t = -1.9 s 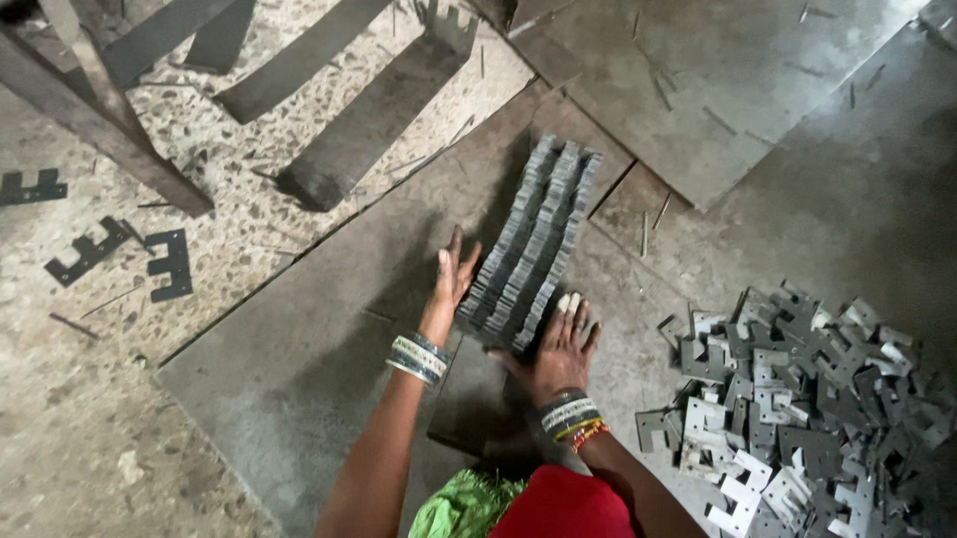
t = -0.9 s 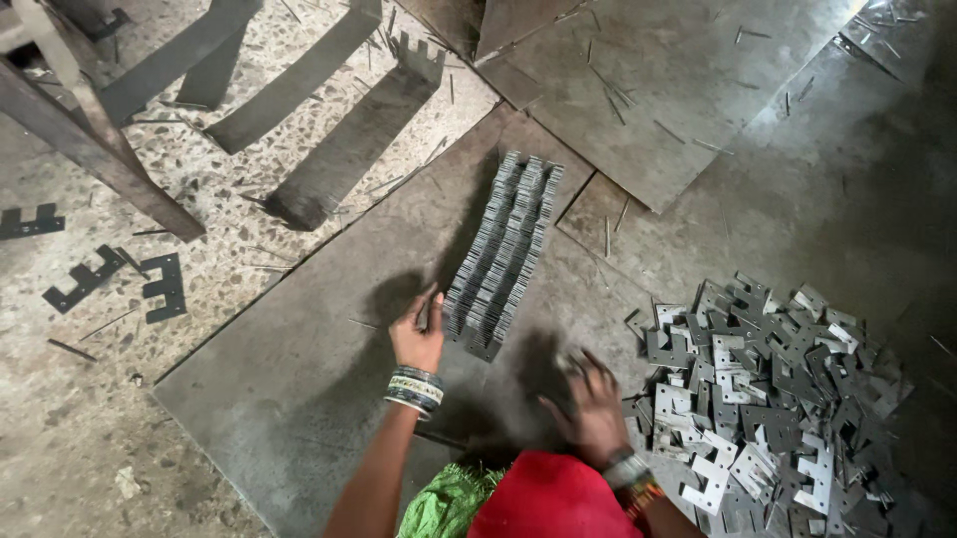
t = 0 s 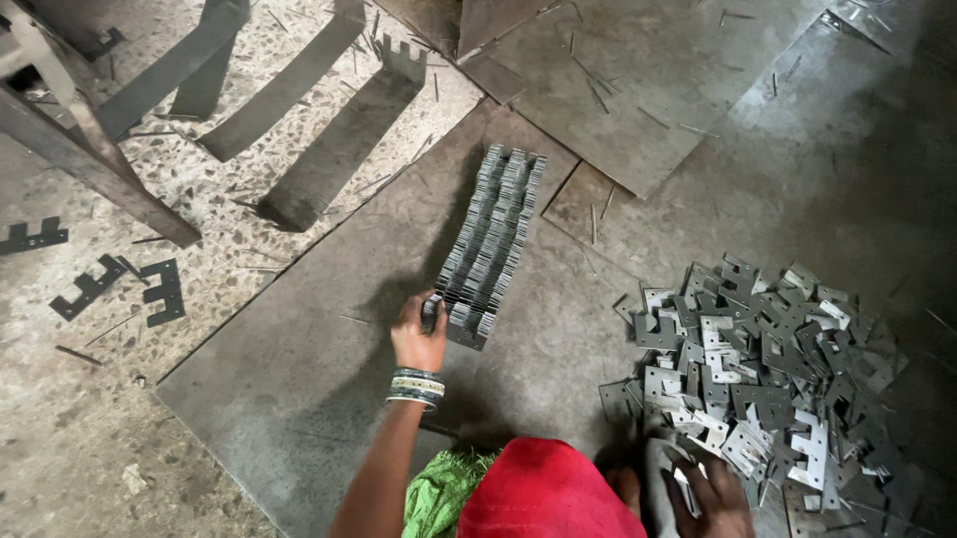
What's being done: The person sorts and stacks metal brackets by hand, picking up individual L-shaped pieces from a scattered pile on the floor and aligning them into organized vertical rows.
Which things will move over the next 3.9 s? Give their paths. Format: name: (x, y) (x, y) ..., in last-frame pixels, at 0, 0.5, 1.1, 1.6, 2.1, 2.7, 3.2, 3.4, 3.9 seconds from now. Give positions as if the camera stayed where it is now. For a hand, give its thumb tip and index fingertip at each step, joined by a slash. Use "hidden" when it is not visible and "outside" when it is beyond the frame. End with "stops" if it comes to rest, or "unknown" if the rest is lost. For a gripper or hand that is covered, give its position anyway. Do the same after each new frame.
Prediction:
small bunch of notched metal brackets: hidden hidden hidden (735, 415) (738, 454) (764, 461) (745, 455) stops
notched metal bracket: hidden hidden hidden hidden hidden outside (827, 532) (834, 518) outside
left hand: (441, 303)/(430, 292) (453, 284)/(432, 272) (740, 390)/(728, 378) (751, 419)/(741, 414) (759, 451)/(748, 450) (776, 452)/(784, 445) (769, 428)/(770, 434) (764, 439)/(764, 427) (768, 439)/(761, 426)
right hand: (672, 477)/(676, 457) outside (851, 503)/(857, 494) (829, 481)/(853, 487) (851, 480)/(872, 491) (831, 480)/(859, 470) (828, 510)/(865, 500) (804, 530)/(840, 509) outside/(891, 517)

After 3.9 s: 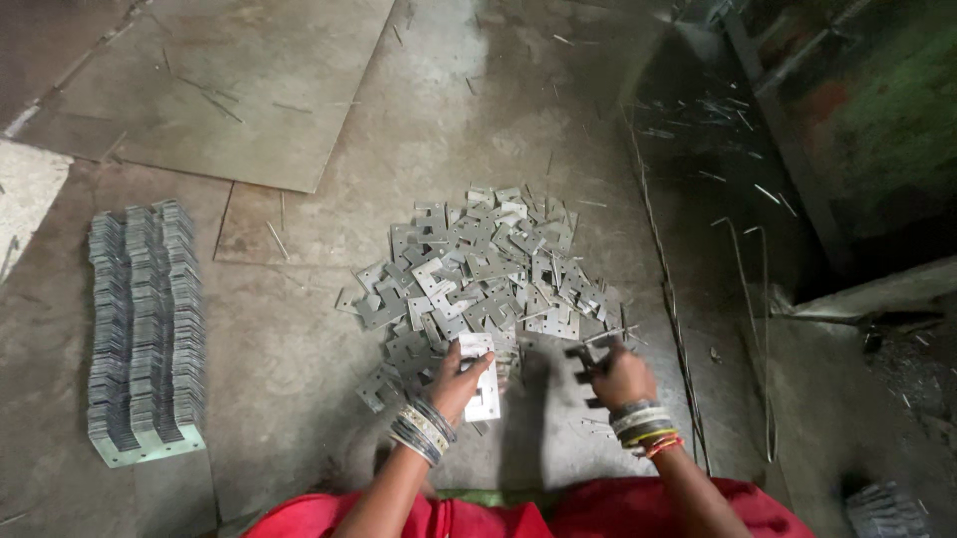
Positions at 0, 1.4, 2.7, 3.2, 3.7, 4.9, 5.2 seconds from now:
notched metal bracket: hidden hidden hidden (580, 305) (558, 272) hidden hidden
left hand: (491, 353)/(486, 343) (492, 362)/(468, 324) (492, 339)/(486, 321) (498, 355)/(486, 335) (492, 346)/(483, 321) (488, 336)/(496, 329) (470, 325)/(503, 343)
right hand: (590, 373)/(596, 348) (578, 366)/(579, 345) (555, 336)/(558, 323) (593, 309)/(595, 295) (579, 269)/(579, 263) (580, 372)/(567, 342) (572, 382)/(577, 357)

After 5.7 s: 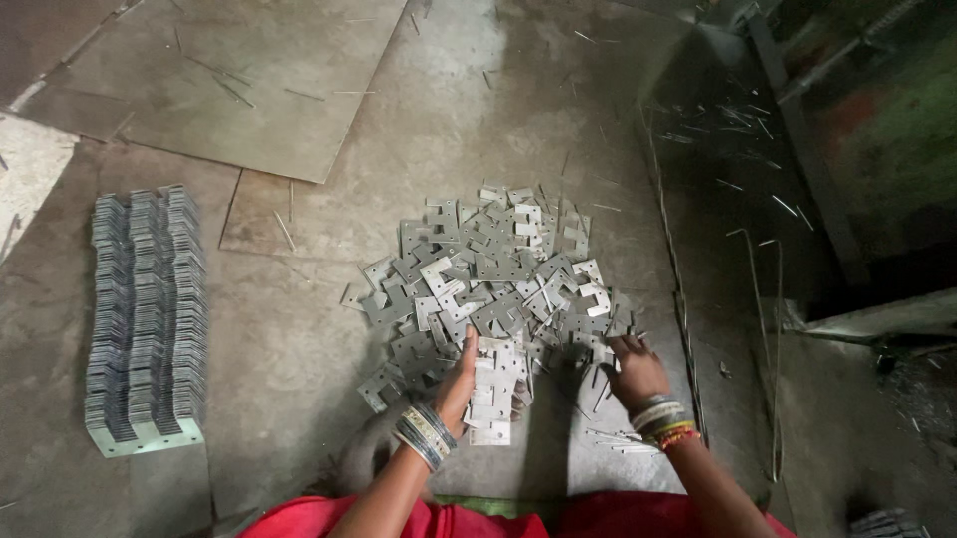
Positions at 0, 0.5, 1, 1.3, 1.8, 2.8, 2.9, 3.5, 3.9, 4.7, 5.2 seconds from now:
left hand: (467, 331)/(498, 342) (469, 332)/(506, 359) (485, 337)/(505, 360) (501, 360)/(502, 357) (505, 357)/(504, 357) (506, 360)/(507, 357) (507, 362)/(507, 353) (504, 360)/(504, 347) (508, 357)/(511, 357) (516, 362)/(511, 358) (502, 363)/(504, 359)
right hand: (600, 365)/(603, 339) (596, 371)/(598, 337) (568, 372)/(580, 356) (564, 360)/(575, 341) (552, 372)/(570, 352) (540, 379)/(567, 361) (542, 372)/(564, 360) (560, 413)/(569, 407) (620, 423)/(622, 415) (582, 374)/(593, 367) (588, 350)/(589, 321)

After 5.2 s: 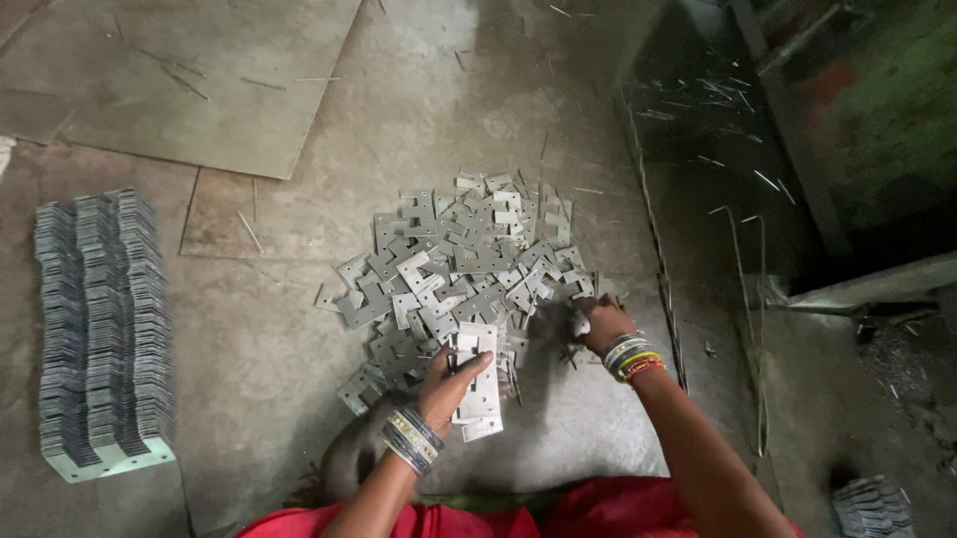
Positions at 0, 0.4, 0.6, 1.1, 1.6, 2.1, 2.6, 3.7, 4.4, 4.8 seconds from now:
small bunch of notched metal brackets: (478, 380) (478, 380) (480, 383) (472, 373) (468, 380) (466, 377) (471, 378) (460, 367) stops
left hand: (487, 358)/(489, 354) (485, 349)/(486, 346) (480, 349)/(487, 349) (474, 354)/(475, 344) (466, 369)/(468, 350) (465, 364)/(470, 347) (477, 350)/(485, 351) (417, 322)/(453, 320) (438, 320)/(453, 312) (446, 323)/(456, 318)
right hand: (577, 338)/(577, 308) (566, 355)/(577, 339) (551, 333)/(560, 314) (564, 289)/(587, 268) (597, 272)/(598, 256) (612, 330)/(602, 318) (612, 332)/(607, 313) (545, 309)/(540, 272) (550, 401)/(540, 381) (542, 376)/(547, 345)

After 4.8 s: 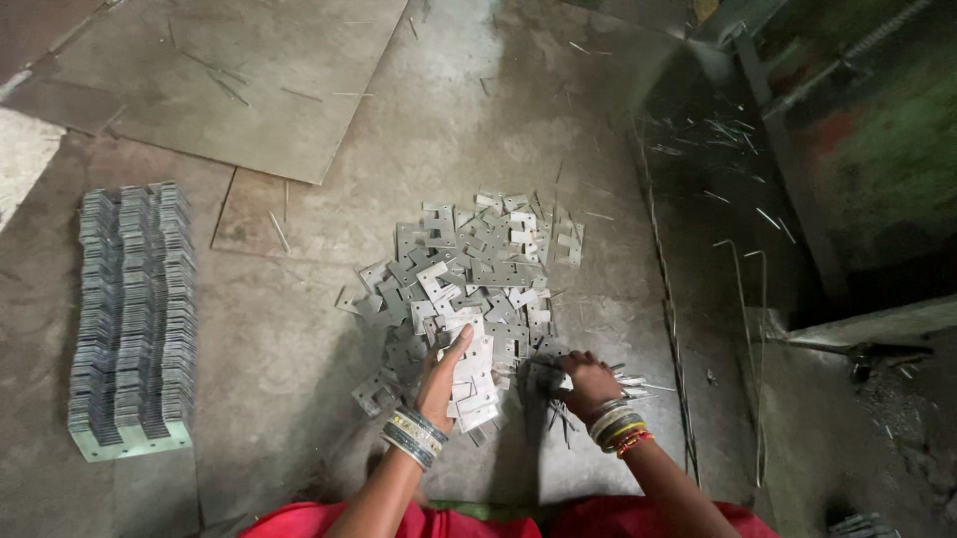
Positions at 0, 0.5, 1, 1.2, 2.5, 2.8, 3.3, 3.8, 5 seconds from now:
small bunch of notched metal brackets: (471, 374) (474, 381) (478, 380) (477, 379) (476, 366) (471, 368) (434, 350) (411, 331) (442, 353)
left hand: (468, 332)/(474, 330) (480, 343)/(481, 339) (448, 331)/(465, 329) (441, 332)/(463, 328) (466, 336)/(477, 331) (457, 327)/(470, 322) (422, 315)/(432, 307) (391, 303)/(385, 284) (433, 311)/(442, 308)
right hand: (550, 394)/(556, 363) (564, 376)/(563, 369) (557, 374)/(569, 349) (563, 376)/(571, 366) (504, 409)/(514, 403) (525, 403)/(530, 383) (496, 347)/(489, 327) (390, 47)/outside (547, 381)/(552, 353)

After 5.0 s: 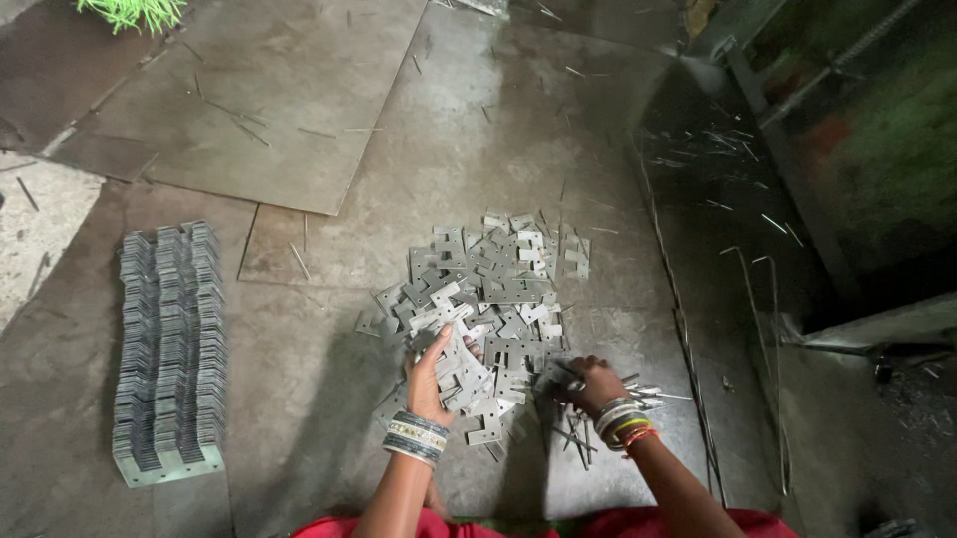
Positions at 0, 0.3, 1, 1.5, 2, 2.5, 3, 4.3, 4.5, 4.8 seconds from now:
notched metal bracket: (559, 380) (561, 407) (583, 407) hidden hidden hidden hidden hidden hidden hidden
notched metal bracket: hidden hidden hidden hidden hidden hidden hidden (538, 346) (480, 360) (471, 362)
left hand: (448, 330)/(456, 326) (448, 330)/(453, 323) (455, 332)/(451, 326) (456, 326)/(477, 335) (450, 328)/(461, 330) (420, 325)/(463, 323) (468, 345)/(474, 341) (454, 334)/(457, 331) (445, 330)/(463, 322) (455, 334)/(471, 329)
right hand: (563, 392)/(566, 364) (569, 410)/(575, 410) (582, 403)/(593, 397) (526, 351)/(541, 332) (531, 347)/(536, 343) (504, 372)/(526, 366) (575, 372)/(581, 364) (532, 354)/(547, 348) (516, 357)/(538, 337) (518, 395)/(547, 363)

